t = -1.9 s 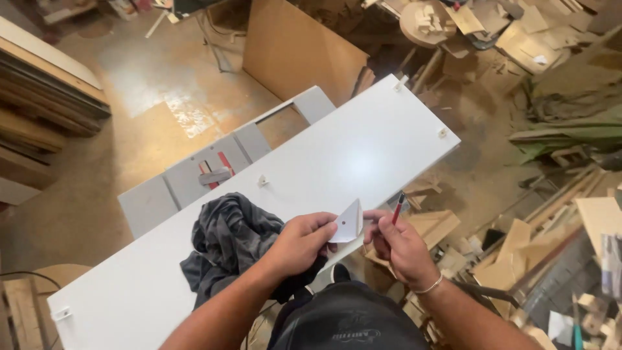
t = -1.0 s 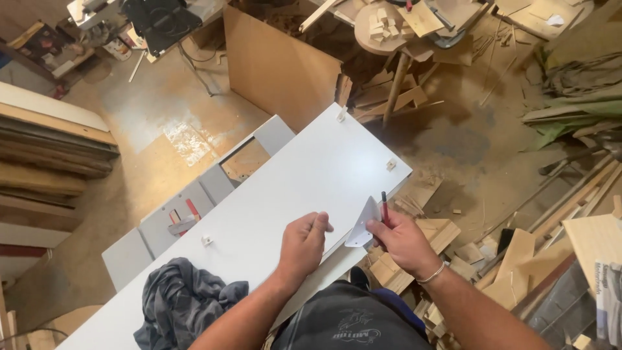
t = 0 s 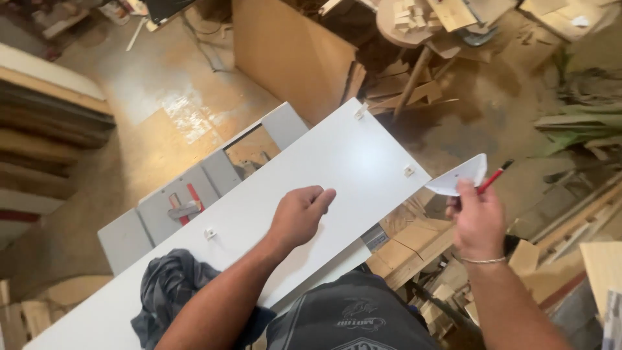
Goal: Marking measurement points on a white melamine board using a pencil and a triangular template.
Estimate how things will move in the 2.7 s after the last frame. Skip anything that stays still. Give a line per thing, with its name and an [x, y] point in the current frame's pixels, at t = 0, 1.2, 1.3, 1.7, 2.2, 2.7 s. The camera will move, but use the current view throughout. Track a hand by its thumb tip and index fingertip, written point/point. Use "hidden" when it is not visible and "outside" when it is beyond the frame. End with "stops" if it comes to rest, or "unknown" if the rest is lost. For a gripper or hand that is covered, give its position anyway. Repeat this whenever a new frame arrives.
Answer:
white triangular bracket template: [461, 177] [422, 207] [425, 209] [409, 214] [400, 216] [421, 217]
red pencil: [492, 179] [451, 178] [457, 181] [452, 214] [441, 213] [457, 187]
left hand: [330, 192]/[311, 214] [413, 219]/[404, 219] [414, 218]/[405, 218] [389, 212]/[390, 203] [378, 218]/[378, 217] [408, 225]/[397, 219]
right hand: [456, 184]/[453, 188] [431, 187]/[417, 177] [437, 192]/[426, 185] [432, 223]/[428, 222] [420, 220]/[424, 214] [435, 197]/[437, 209]

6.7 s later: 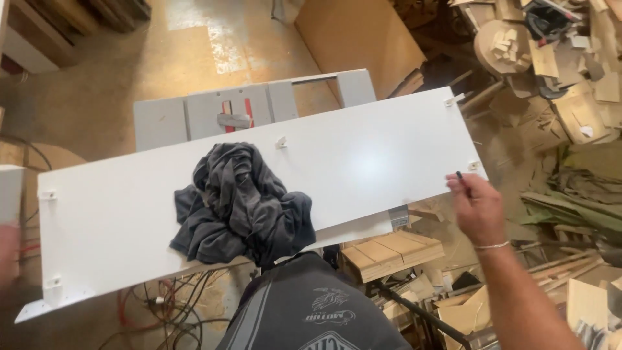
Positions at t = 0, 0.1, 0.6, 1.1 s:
red pencil: [463, 183] [407, 212] [506, 193] [542, 181]
small white melamine block: [10, 196] [214, 210] [492, 176] [522, 167]
left hand: [50, 217]/[40, 201] [208, 229]/[207, 207] [471, 167]/[478, 159] [505, 156]/[523, 151]
right hand: [448, 185]/[443, 185] [397, 217]/[389, 204] [487, 189]/[488, 189] [531, 177]/[512, 180]

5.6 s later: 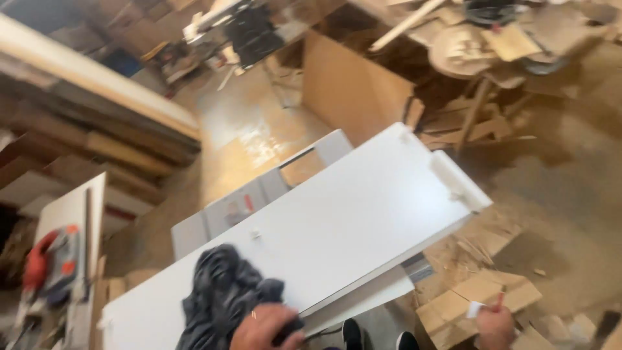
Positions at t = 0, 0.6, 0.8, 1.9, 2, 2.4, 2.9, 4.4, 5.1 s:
white triangular bracket template: [474, 310] hidden hidden [375, 232] [391, 228] [413, 226] [417, 255] [444, 221] [459, 209]
red pencil: [500, 299] [246, 285] [268, 278] [430, 228] [438, 233] [452, 224] [434, 222] [450, 249] [548, 225]
dark gray cloth: [228, 297] [230, 312] [227, 309] [235, 277] stops
left hand: [303, 329]/[295, 313] [196, 316]/[206, 290] [191, 302]/[197, 293] [372, 235]/[360, 246] [390, 223]/[392, 224] [390, 189]/[401, 197] [413, 211]/[428, 220] [438, 243]/[435, 237] [458, 221]/[446, 224]
right hand: [487, 306]/[492, 311] [240, 301]/[240, 299] [209, 306]/[195, 295] [404, 232]/[392, 229] [412, 237]/[412, 226] [428, 232]/[426, 238] [421, 224]/[419, 239] [432, 240]/[436, 238] [525, 208]/[510, 219]

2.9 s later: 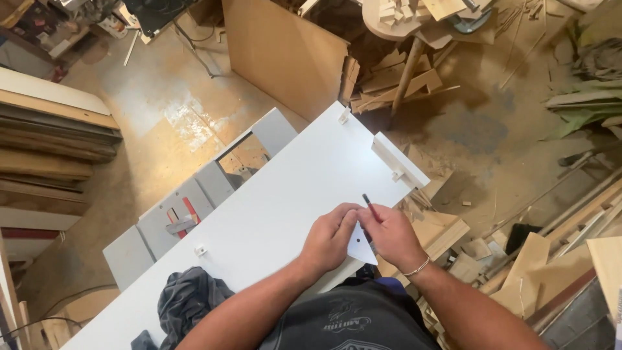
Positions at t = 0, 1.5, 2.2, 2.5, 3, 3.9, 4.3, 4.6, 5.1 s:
white triangular bracket template: [361, 246] [382, 206] [393, 195] [407, 203] [396, 201] [400, 194] stops
red pencil: [372, 209] [388, 235] [465, 199] [424, 218] [449, 193] [432, 172] stops
left hand: [351, 209]/[366, 212] [378, 228]/[375, 224] [393, 207]/[383, 212] [391, 215]/[390, 209] [390, 207]/[384, 209] [396, 204]/[394, 204] [399, 202]/[397, 200] stops
right hand: [361, 213]/[361, 228] [372, 229]/[375, 227] [447, 186]/[436, 196] [403, 213]/[408, 208] [433, 186]/[431, 177] [419, 177]/[413, 170] [421, 179]/[415, 172] [422, 179]/[416, 175] [424, 179]/[418, 177]

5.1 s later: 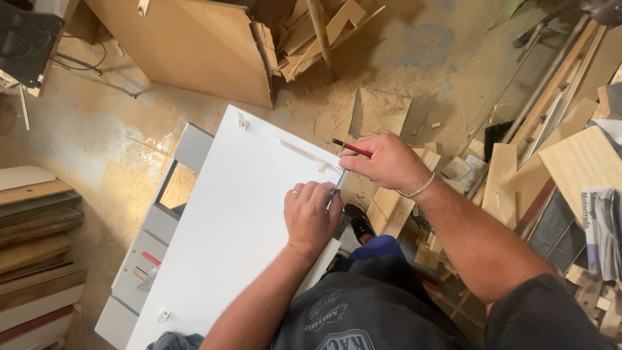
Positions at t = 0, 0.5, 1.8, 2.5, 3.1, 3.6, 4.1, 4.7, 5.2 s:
red pencil: [354, 149] [353, 148] [348, 145] [347, 146] [355, 141] [366, 138] [365, 139] [360, 142] [357, 143]

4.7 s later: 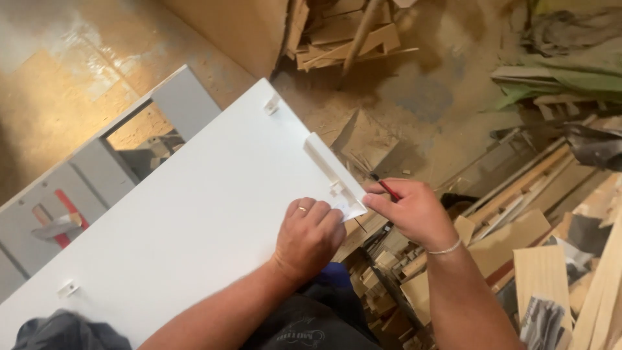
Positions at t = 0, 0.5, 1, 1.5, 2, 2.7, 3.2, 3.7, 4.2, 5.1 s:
red pencil: [386, 188] [383, 187] [407, 172] [373, 238] [355, 236] [350, 237] [372, 220] [367, 214] [356, 217] [374, 170]
right hand: [368, 201]/[363, 194] [371, 208]/[366, 199] [395, 181]/[380, 179] [350, 235]/[343, 231] [335, 230]/[330, 229] [330, 230]/[328, 232] [357, 217]/[357, 212] [352, 214]/[356, 217] [348, 216]/[346, 216] [358, 167]/[354, 164]

